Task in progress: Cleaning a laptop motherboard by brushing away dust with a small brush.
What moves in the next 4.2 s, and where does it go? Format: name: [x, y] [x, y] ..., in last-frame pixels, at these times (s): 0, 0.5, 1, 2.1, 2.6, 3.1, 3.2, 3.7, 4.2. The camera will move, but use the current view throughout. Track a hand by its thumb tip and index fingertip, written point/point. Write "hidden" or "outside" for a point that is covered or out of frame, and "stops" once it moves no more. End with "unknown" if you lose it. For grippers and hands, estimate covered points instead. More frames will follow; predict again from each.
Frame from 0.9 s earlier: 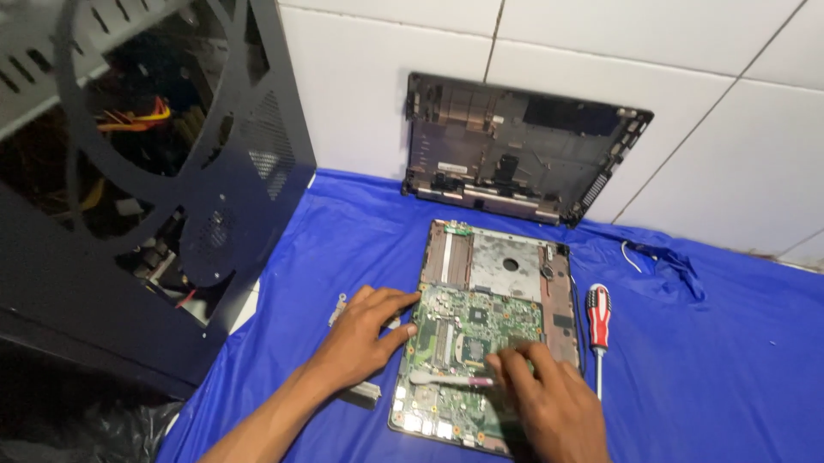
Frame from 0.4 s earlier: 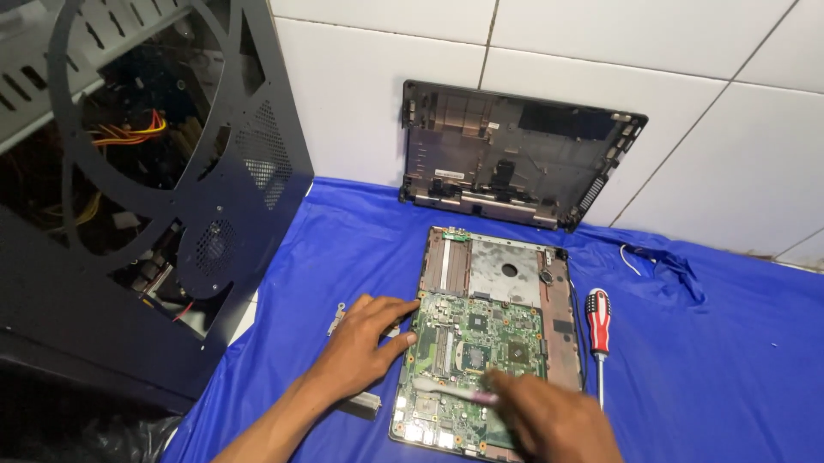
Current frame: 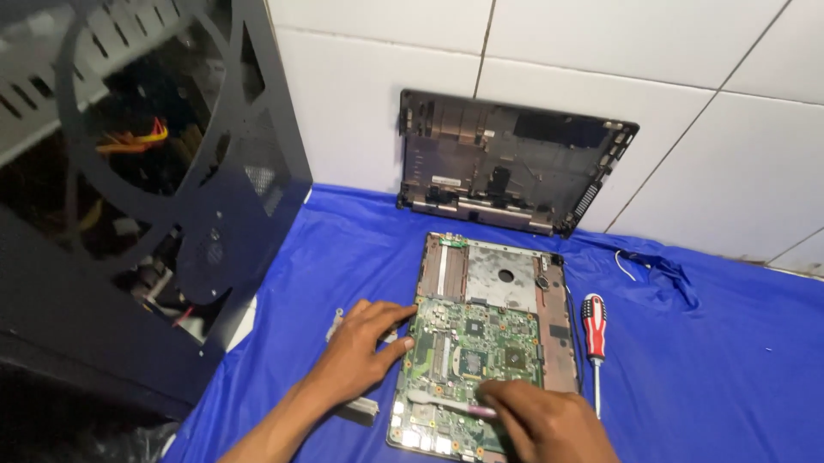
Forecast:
white and pink toothbrush: [469, 408] [516, 396] [511, 410] [545, 354] [559, 344] [568, 339] [567, 342] [573, 333] [600, 349]
right hand: [488, 404]/[475, 388] [543, 368]/[554, 394] [518, 379]/[542, 396] [549, 366]/[559, 359] [575, 356]/[573, 348] [583, 349]/[587, 344] [582, 354]/[585, 346] [588, 345]/[591, 339] [611, 354]/[620, 352]

